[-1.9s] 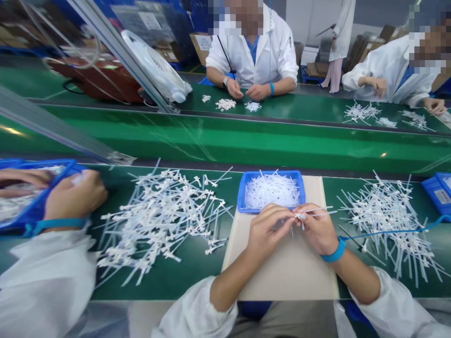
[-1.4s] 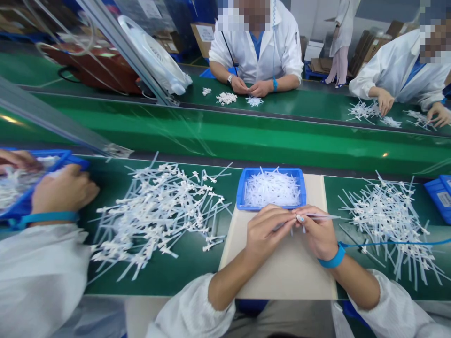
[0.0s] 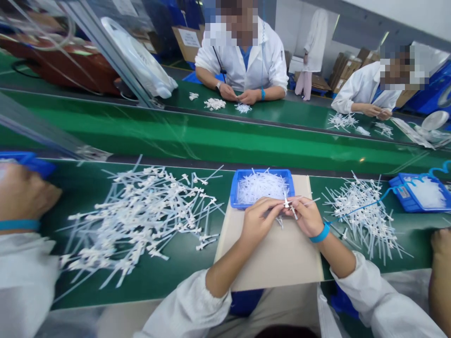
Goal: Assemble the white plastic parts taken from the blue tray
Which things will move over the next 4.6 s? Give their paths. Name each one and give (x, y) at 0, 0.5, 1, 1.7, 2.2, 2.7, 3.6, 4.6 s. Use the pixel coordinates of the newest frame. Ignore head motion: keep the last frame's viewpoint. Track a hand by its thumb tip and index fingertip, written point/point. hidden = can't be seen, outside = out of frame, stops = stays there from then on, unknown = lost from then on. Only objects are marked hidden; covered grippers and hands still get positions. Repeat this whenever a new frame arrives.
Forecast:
white plastic connector with thin tubes: (286, 204) (335, 204) hidden hidden hidden hidden hidden hidden
white plastic connector with thin tubes: hidden hidden hidden (311, 200) (310, 203) (300, 202) (298, 203) (297, 199)
left hand: (281, 206)/(285, 206) (269, 207)/(281, 198) (274, 221)/(286, 219) (273, 224)/(277, 223) (269, 195)/(271, 188) (263, 193)/(267, 188) (258, 196)/(265, 197) (257, 187)/(259, 187)
right hand: (291, 201)/(286, 202) (336, 200)/(334, 202) (359, 203)/(354, 206) (319, 184)/(302, 192) (325, 184)/(306, 194) (299, 197)/(298, 200) stops

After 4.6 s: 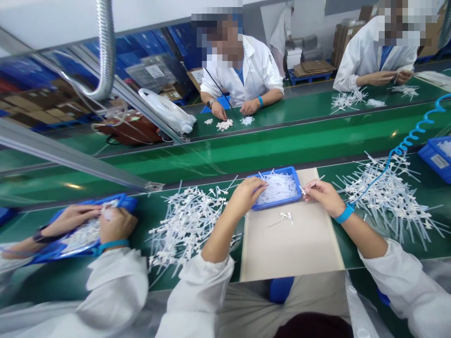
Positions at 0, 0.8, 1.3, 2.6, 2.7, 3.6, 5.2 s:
white plastic connector with thin tubes: (304, 192) (301, 194) (298, 198) stops
left hand: (265, 187)/(268, 187) (283, 195)/(288, 192) (292, 199)/(295, 203) (292, 202)/(297, 203) (291, 203)/(297, 203) (293, 199)/(296, 205) (295, 205)/(298, 203)
right hand: (304, 190)/(305, 191) (302, 193)/(303, 192) (299, 200)/(299, 196) (296, 202)/(297, 200) stops

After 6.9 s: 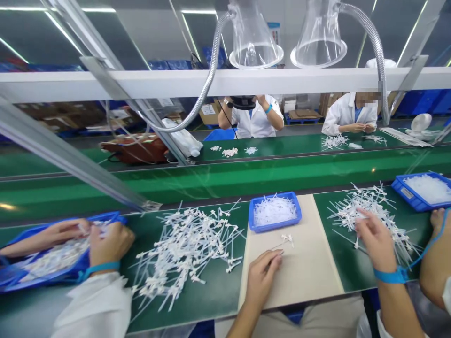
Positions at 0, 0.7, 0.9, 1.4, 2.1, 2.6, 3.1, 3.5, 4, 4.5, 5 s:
white plastic connector with thin tubes: (290, 238) (290, 238) (291, 241) (295, 242) (280, 235) (274, 233) (298, 243) stops
left hand: (280, 255)/(285, 255) (283, 243)/(287, 233) (285, 242)/(289, 239) (293, 241)/(293, 241) (278, 234)/(278, 232) (273, 230)/(274, 230) (299, 250)/(297, 241) (299, 247)/(300, 244) stops
right hand: (344, 225)/(341, 216) (304, 244)/(302, 245) (300, 245)/(303, 248) (305, 239)/(300, 240) (302, 243)/(297, 242) (305, 241)/(303, 234) (304, 241)/(306, 242) (301, 245)/(306, 247) (302, 243)/(305, 241) stops

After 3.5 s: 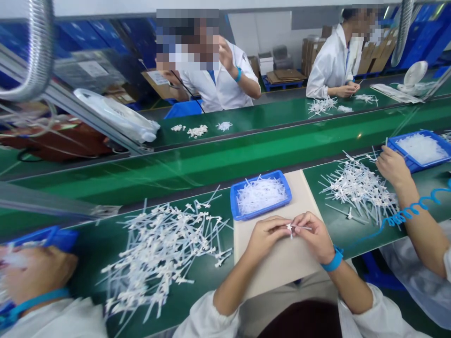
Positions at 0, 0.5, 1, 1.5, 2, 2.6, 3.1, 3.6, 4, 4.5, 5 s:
white plastic connector with thin tubes: (290, 227) (289, 227) (290, 227) (289, 227) (288, 226) (287, 229) (290, 223) (289, 226) (299, 223) hidden hidden
white plastic connector with thin tubes: (266, 274) (266, 274) (266, 274) (266, 274) (266, 274) (266, 274) (266, 274) (266, 274) (266, 274) (266, 274) (275, 261)
right hand: (294, 228)/(300, 229) (294, 226)/(298, 223) (295, 226)/(297, 223) (293, 226)/(296, 224) (292, 226)/(296, 225) (291, 228)/(295, 230) (290, 226)/(290, 225) (285, 225)/(286, 225) (299, 218)/(296, 219) (353, 207)/(351, 197) (273, 243)/(265, 234)

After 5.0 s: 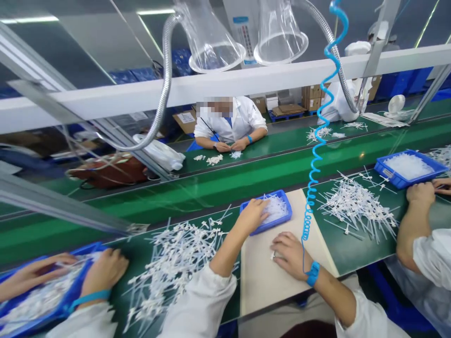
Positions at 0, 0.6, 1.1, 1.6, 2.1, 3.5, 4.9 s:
white plastic connector with thin tubes: (273, 255) (271, 259) (272, 256) (275, 251) (274, 251) (296, 244) (281, 268)
bunch of short translucent tubes: hidden hidden (262, 195) (257, 188) (262, 192) (271, 242) (269, 241)
left hand: (266, 211)/(270, 204) (258, 203)/(261, 201) (257, 199)/(260, 196) (251, 191)/(252, 188) (258, 195)/(260, 192) (264, 246)/(269, 237) (263, 269)/(267, 261)
right hand: (276, 257)/(269, 248) (277, 256)/(275, 258) (279, 255)/(278, 256) (281, 251)/(279, 251) (281, 251)/(279, 252) (299, 247)/(298, 248) (282, 270)/(283, 272)

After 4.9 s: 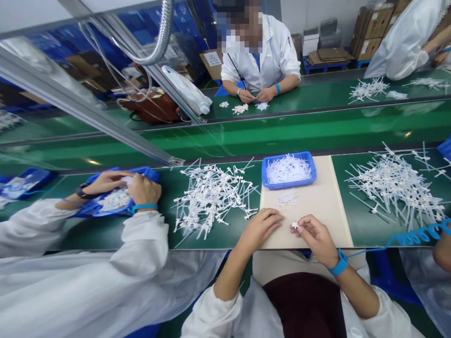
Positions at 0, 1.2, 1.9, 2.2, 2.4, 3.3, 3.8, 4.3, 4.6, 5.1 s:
white plastic connector with thin tubes: (295, 225) (298, 219) stops
left hand: (278, 220)/(283, 216) (287, 217)/(289, 217) (298, 222)/(300, 222) stops
right hand: (297, 227)/(297, 229) (300, 221)/(296, 219) (304, 219)/(299, 215) (304, 220)/(301, 218) stops

